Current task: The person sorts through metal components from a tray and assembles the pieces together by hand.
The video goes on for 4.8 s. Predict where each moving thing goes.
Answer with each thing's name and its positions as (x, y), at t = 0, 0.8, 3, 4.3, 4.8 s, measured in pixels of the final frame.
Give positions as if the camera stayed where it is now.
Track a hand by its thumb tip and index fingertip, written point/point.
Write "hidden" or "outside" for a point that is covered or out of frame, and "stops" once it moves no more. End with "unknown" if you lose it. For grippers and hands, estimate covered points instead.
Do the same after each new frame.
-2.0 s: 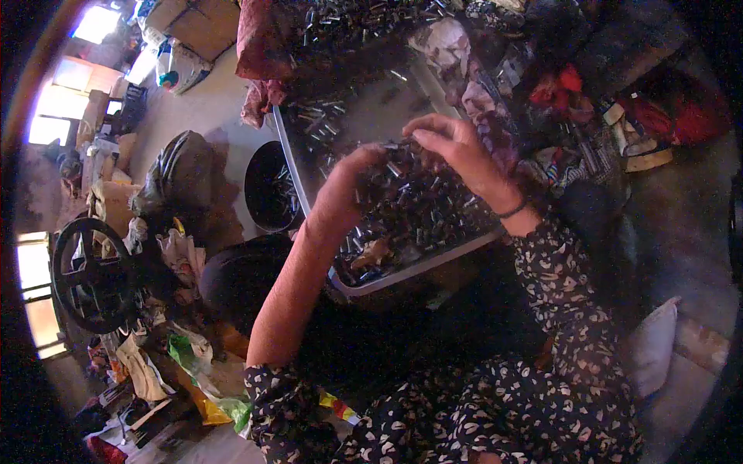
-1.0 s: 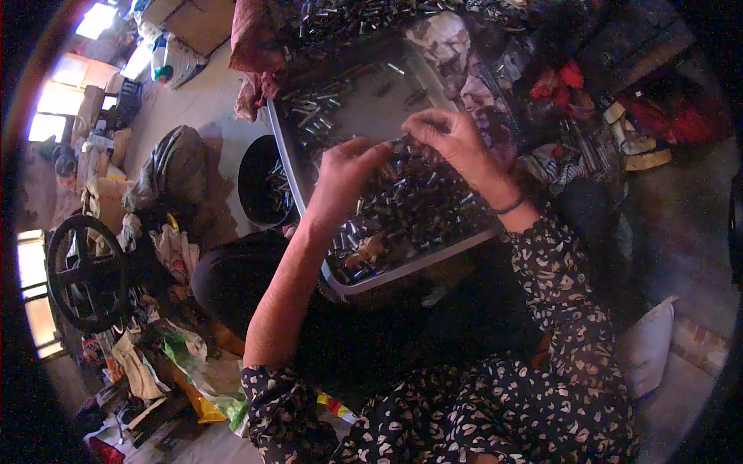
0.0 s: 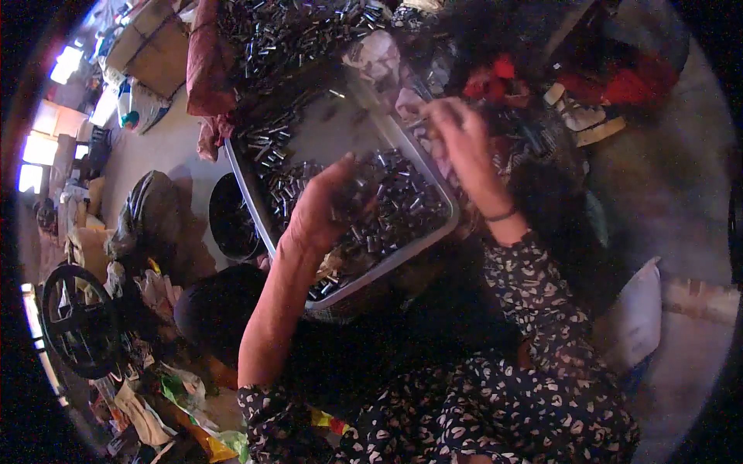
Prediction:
handful of small metal sleeves: (354, 195) (401, 170) (372, 103) (340, 157) (348, 157)
small metal pin: (420, 111) hidden hidden (369, 121) (372, 121)
left hand: (349, 159)/(364, 164) (418, 160)/(421, 161) (379, 80)/(386, 79) (351, 154)/(345, 153) (355, 149)/(350, 148)
right hand: (434, 106)/(425, 110) (474, 133)/(476, 119) (545, 59)/(557, 32) (381, 116)/(377, 115) (370, 126)/(367, 118)

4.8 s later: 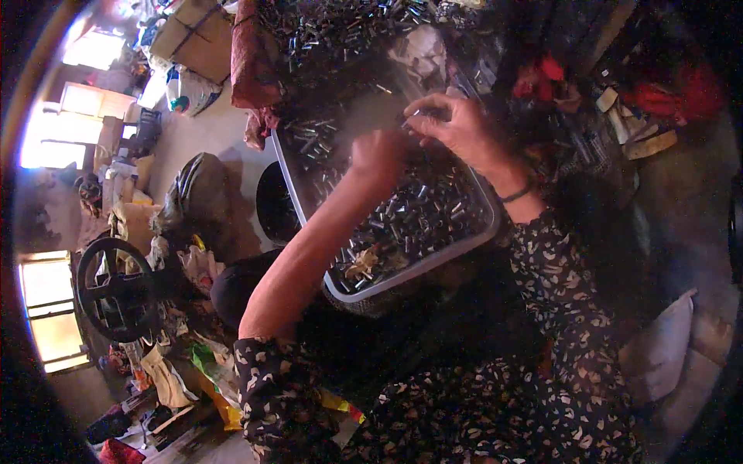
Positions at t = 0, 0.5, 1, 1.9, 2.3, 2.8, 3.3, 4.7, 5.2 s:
handful of small metal sleeves: (389, 151) (353, 181) (349, 177) (347, 172) (348, 173) (346, 172) (359, 182) (411, 152) (422, 155)
small metal pin: (411, 116) (386, 146) (383, 152) (377, 154) (380, 160) (374, 163) (391, 159) (446, 120) (445, 139)
left hand: (396, 143)/(391, 142) (366, 176)/(373, 172) (367, 173)/(371, 170) (362, 171)/(369, 167) (366, 175)/(370, 167) (363, 174)/(369, 166) (375, 171)/(383, 177) (421, 141)/(430, 133) (445, 149)/(446, 152)
right hand: (409, 122)/(406, 113) (394, 152)/(390, 138) (389, 143)/(389, 141) (385, 144)/(385, 143) (387, 146)/(386, 148) (381, 152)/(382, 154) (396, 141)/(394, 151) (458, 114)/(457, 123) (451, 129)/(448, 131)

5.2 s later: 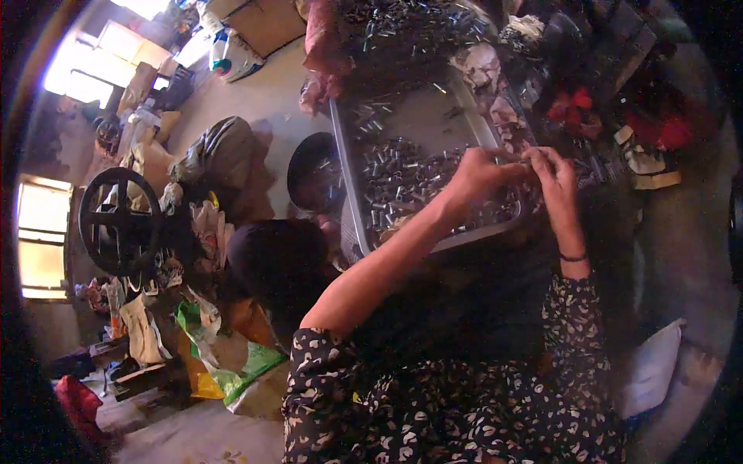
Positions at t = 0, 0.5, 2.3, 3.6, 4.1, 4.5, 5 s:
handful of small metal sleeves: (499, 168) (487, 150) (486, 92) (419, 128) (435, 141) (428, 136) (414, 136)
small metal pin: (524, 160) hidden hidden (471, 110) (465, 113) (463, 112) (458, 113)
left hand: (524, 169)/(519, 172) (504, 150)/(505, 154) (483, 82)/(485, 85) (434, 129)/(430, 126) (445, 147)/(444, 147) (431, 141)/(439, 139) (416, 143)/(430, 137)
right hand: (533, 153)/(527, 154) (699, 155)/(716, 156) (677, 97)/(695, 92) (482, 108)/(479, 106) (476, 108)/(473, 107) (471, 111)/(469, 108) (468, 113)/(466, 111)

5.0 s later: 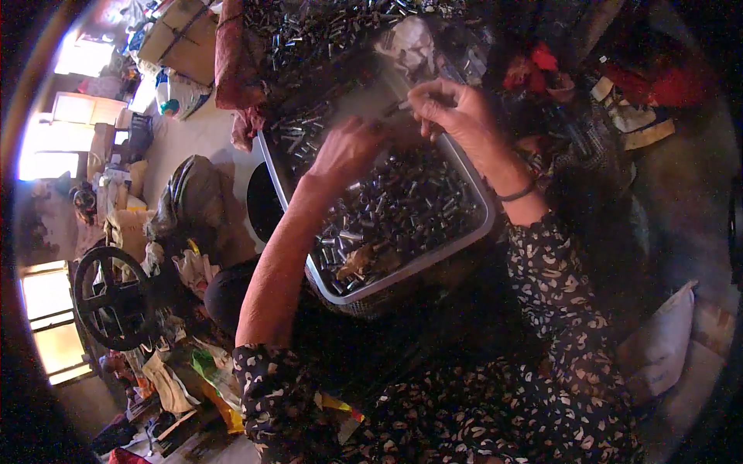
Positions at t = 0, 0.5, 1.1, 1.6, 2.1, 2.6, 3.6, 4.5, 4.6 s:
handful of small metal sleeves: (366, 139) (365, 149) (351, 171) (351, 174) (387, 159) (371, 163) (365, 182) (401, 181) (405, 179)
small metal pin: (403, 106) (396, 115) (388, 138) (383, 146) (416, 139) (408, 143) (391, 154) hidden hidden
left hand: (370, 147)/(384, 135) (372, 158)/(385, 144) (361, 179)/(365, 160) (374, 193)/(372, 162) (399, 153)/(411, 150) (397, 163)/(403, 155) (375, 169)/(386, 166) (404, 152)/(425, 146) (408, 150)/(428, 144)
right hand: (414, 103)/(412, 100) (408, 115)/(405, 110) (389, 148)/(387, 132) (392, 142)/(387, 141) (422, 131)/(421, 132) (412, 132)/(415, 130) (396, 144)/(400, 146) (494, 99)/(499, 96) (491, 101)/(497, 98)

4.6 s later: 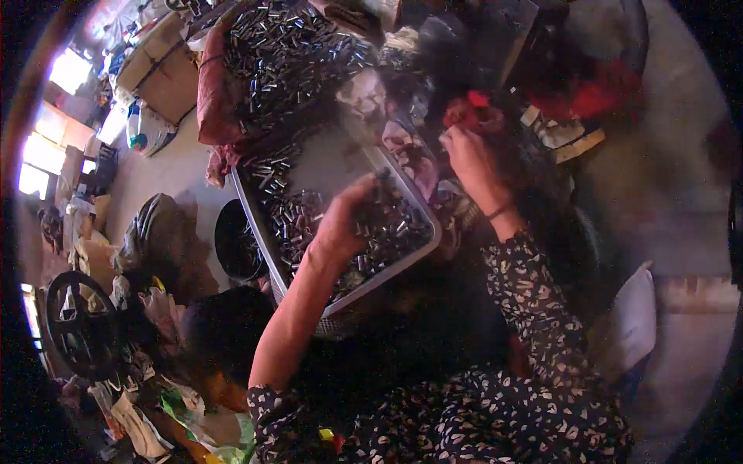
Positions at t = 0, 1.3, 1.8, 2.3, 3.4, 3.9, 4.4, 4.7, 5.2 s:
handful of small metal sleeves: (369, 206) (319, 200) (244, 226) (231, 216) (373, 133) (404, 121) (416, 122) (352, 146) (277, 203)
dark press handwheel with green spokes: (613, 29) (613, 29) (613, 29) (613, 29) outside outside outside outside outside
left hand: (371, 180)/(389, 174) (335, 190)/(338, 193) (234, 218)/(243, 216) (214, 200)/(220, 203) (362, 135)/(362, 134) (408, 112)/(405, 114) (417, 101)/(411, 103) (347, 128)/(356, 132) (259, 189)/(276, 184)
right hand: (443, 134)/(448, 132) (346, 168)/(349, 168) (396, 170)/(393, 175) (505, 120)/(500, 107) (564, 33)/(603, 37) unknown

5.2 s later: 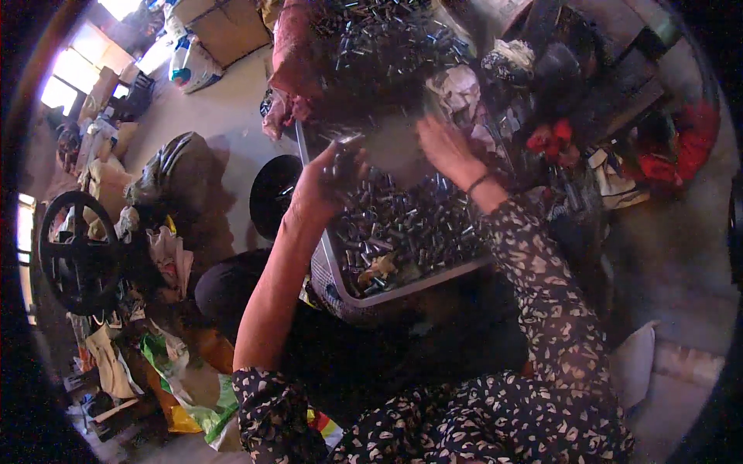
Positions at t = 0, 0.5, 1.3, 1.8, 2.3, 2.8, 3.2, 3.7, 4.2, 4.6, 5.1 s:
handful of small metal sleeves: (344, 166) (396, 162) (406, 155) (388, 173) (368, 181) (382, 184) (392, 177) (378, 182) (376, 182) (389, 178) (387, 173)
small metal pin: hidden (430, 144) (446, 143) (415, 163) (403, 164) (413, 173) (431, 161) (413, 161) (408, 169) (420, 166) (423, 162)
left hand: (327, 145)/(347, 144) (413, 163)/(414, 159) (423, 162)/(417, 160) (406, 173)/(404, 171) (389, 173)/(389, 170) (398, 179)/(398, 176) (408, 176)/(405, 172) (399, 176)/(397, 176) (394, 177)/(395, 179) (410, 175)/(406, 173) (413, 171)/(407, 177)
right hand: (422, 137)/(420, 130) (443, 148)/(442, 136) (450, 140)/(449, 138) (428, 156)/(422, 154) (417, 163)/(411, 149) (424, 163)/(419, 164) (429, 164)/(425, 156) (423, 165)/(421, 151) (417, 162)/(416, 161) (426, 159)/(424, 162) (428, 149)/(426, 157)

